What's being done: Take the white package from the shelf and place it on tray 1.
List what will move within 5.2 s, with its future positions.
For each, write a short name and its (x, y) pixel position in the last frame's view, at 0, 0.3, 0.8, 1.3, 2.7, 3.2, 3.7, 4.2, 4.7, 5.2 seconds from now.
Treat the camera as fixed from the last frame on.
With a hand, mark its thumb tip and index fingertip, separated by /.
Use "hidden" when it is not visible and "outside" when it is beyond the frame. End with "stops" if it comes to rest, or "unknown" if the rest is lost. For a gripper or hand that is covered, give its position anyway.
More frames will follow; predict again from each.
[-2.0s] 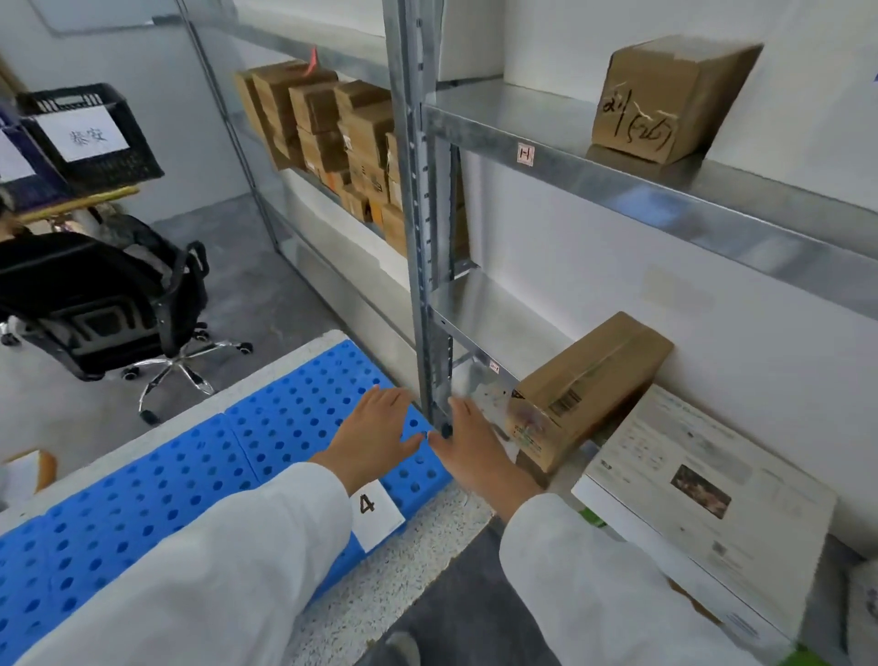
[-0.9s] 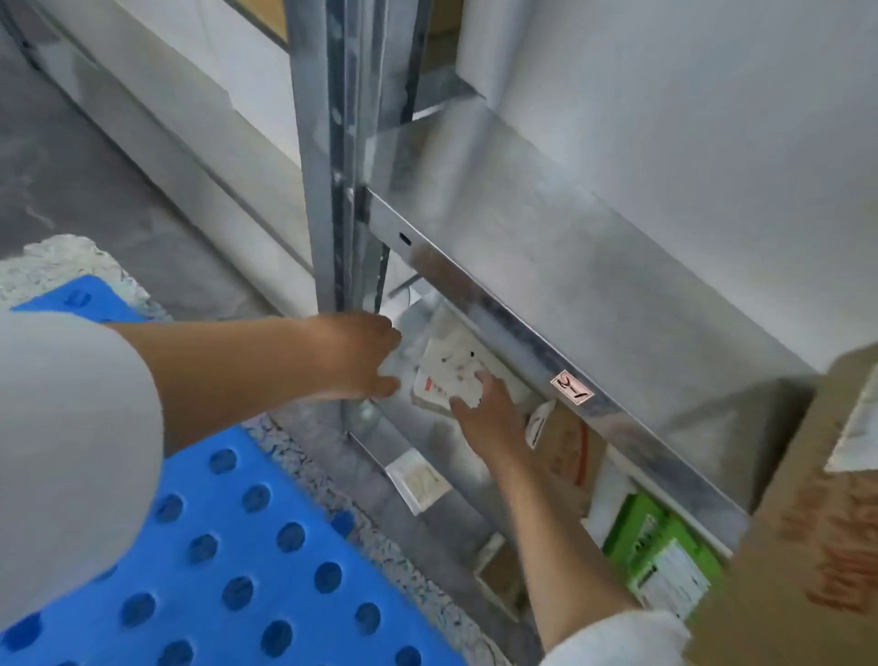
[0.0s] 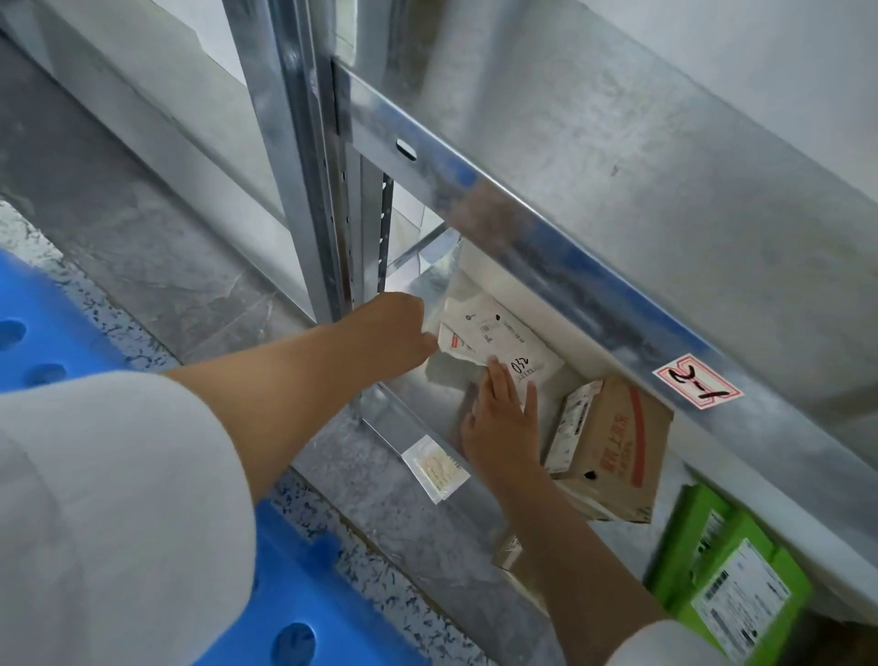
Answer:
white package marked 032: (499, 343) (484, 315) (439, 317) (412, 344) hidden hidden hidden hidden hidden hidden
left hand: (429, 331)/(415, 321) (446, 337)/(414, 355) (408, 316)/(383, 306) (393, 281)/(386, 303) unknown
right hand: (475, 411)/(485, 370) (456, 387)/(486, 330) (421, 407)/(391, 376) (457, 339)/(450, 347) unknown

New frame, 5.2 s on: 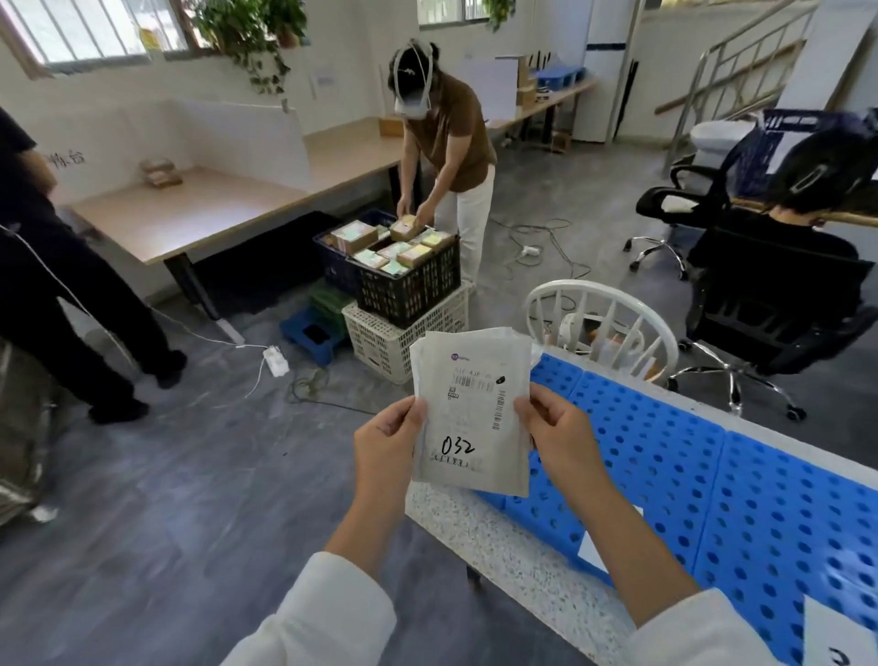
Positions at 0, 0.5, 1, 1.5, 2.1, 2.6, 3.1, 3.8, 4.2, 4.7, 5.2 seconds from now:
white package marked 032: (472, 411) (440, 373) (402, 365) (442, 364) (493, 346) (511, 360) (512, 385) (518, 394) (518, 394) hidden hidden
left hand: (424, 402)/(431, 399) (379, 351)/(387, 348) (323, 330)/(329, 329) (372, 321)/(381, 321) (450, 296)/(457, 296) (477, 313)/(481, 312) (482, 334)/(488, 332) (500, 313)/(512, 305) (540, 317)/(562, 297) (734, 470)/(808, 416) unknown
right hand: (518, 396)/(505, 381) (452, 348)/(441, 338) (384, 325)/(379, 344) (420, 336)/(417, 324) (500, 314)/(495, 309) (523, 323)/(520, 316) (518, 351)/(528, 347) (527, 319)/(548, 317) (572, 326)/(606, 320) (788, 525)/outside unknown

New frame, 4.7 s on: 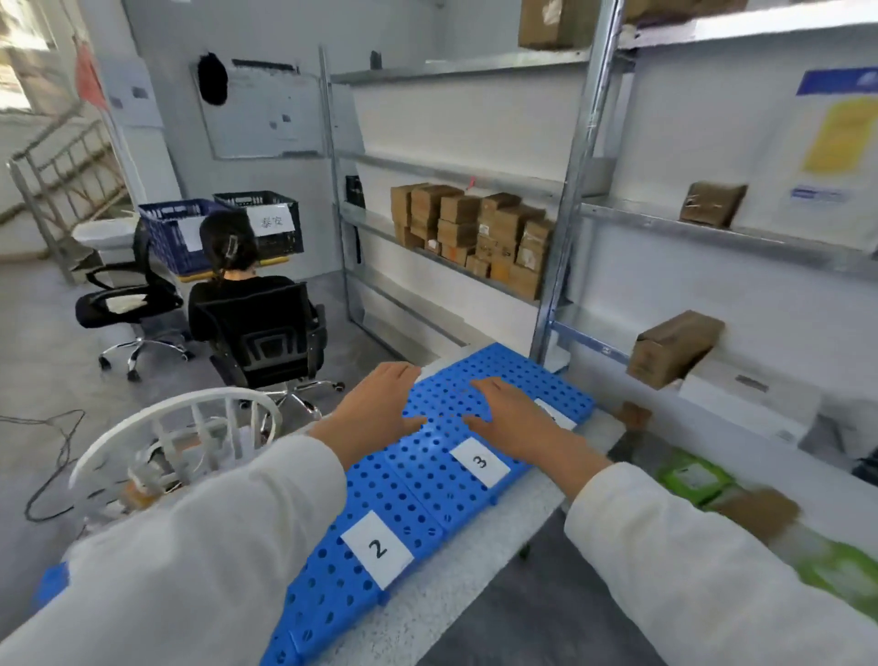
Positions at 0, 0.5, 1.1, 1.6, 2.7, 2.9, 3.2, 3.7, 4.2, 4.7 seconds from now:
left hand: (431, 411)/(422, 359) (698, 433)/(691, 387) (733, 409)/(732, 378) (692, 406)/(686, 385) (605, 496)/(594, 489) (587, 499)/(576, 489) (576, 513)/(564, 505) (562, 502)/(553, 502) (573, 502)/(564, 506) (578, 504)/(577, 505)
right hand: (462, 412)/(473, 373) (730, 451)/(743, 420) (742, 418)/(748, 402) (714, 419)/(716, 410) (621, 503)/(622, 501) (598, 498)/(602, 496) (589, 502)/(591, 499) (584, 507)/(585, 504) (592, 508)/(591, 508) (582, 496)/(581, 497)

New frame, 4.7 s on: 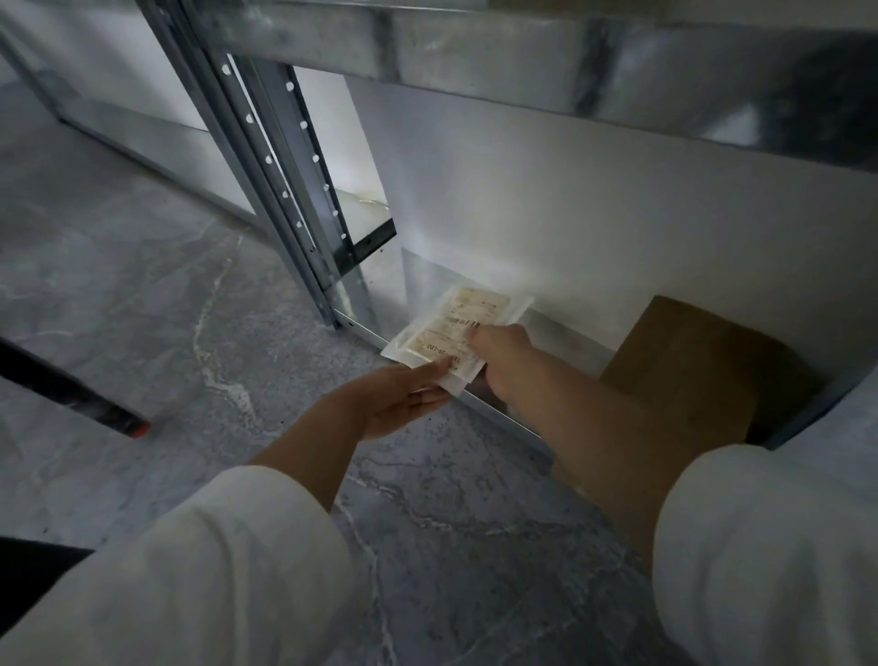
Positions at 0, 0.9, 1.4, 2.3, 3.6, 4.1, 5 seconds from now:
white package with beige label: (457, 334) (392, 403) (507, 588) hidden hidden hidden hidden
left hand: (449, 365)/(451, 366) (348, 387)/(353, 394) (337, 561)/(370, 553) unknown
right hand: (463, 336)/(466, 338) (421, 374)/(425, 375) (657, 578)/(609, 517) unknown

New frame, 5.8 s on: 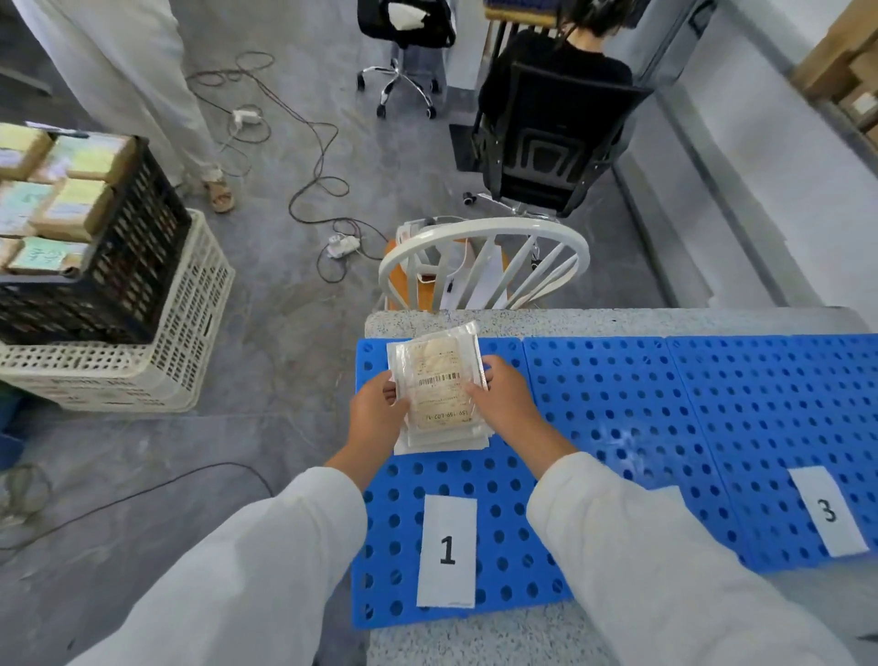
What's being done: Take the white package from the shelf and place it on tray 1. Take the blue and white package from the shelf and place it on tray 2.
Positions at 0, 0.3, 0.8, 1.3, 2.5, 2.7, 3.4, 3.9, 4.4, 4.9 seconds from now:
left hand: (405, 399)/(401, 377) (416, 361)/(409, 343) (728, 398)/(709, 335) unknown
right hand: (465, 382)/(475, 364) (505, 359)/(507, 351) (828, 420)/(844, 359) unknown

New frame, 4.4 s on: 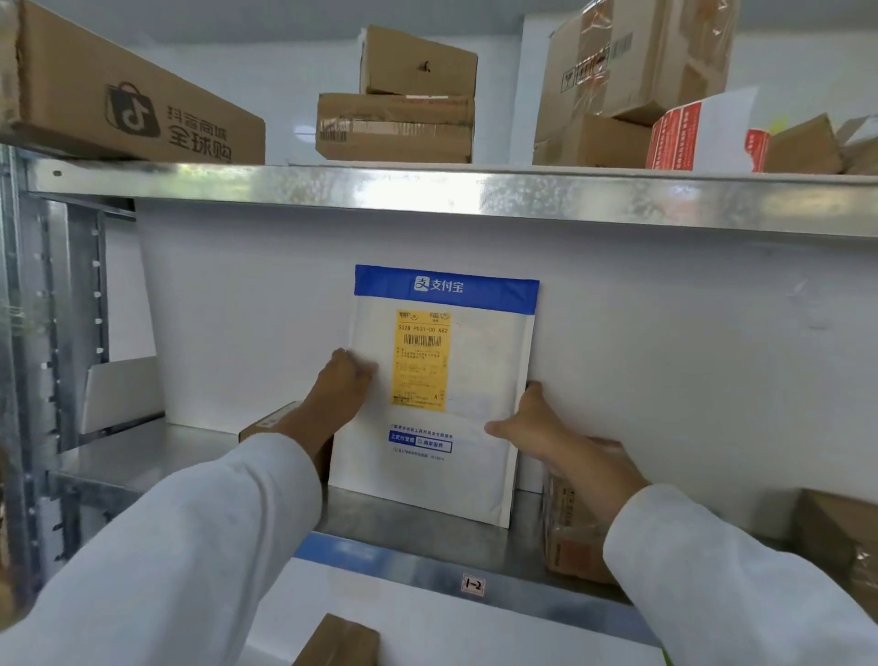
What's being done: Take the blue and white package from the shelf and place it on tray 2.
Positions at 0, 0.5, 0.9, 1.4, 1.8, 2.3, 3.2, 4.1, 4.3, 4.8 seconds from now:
blue and white envelope with yellow label: (434, 393) (440, 365) (414, 403) outside outside hidden hidden hidden hidden hidden
left hand: (373, 365)/(352, 364) (348, 354)/(336, 375) (289, 392)/(288, 376) outside unknown
right hand: (488, 423)/(516, 389) (507, 394)/(519, 371) (504, 422)/(504, 401) outside outside unknown

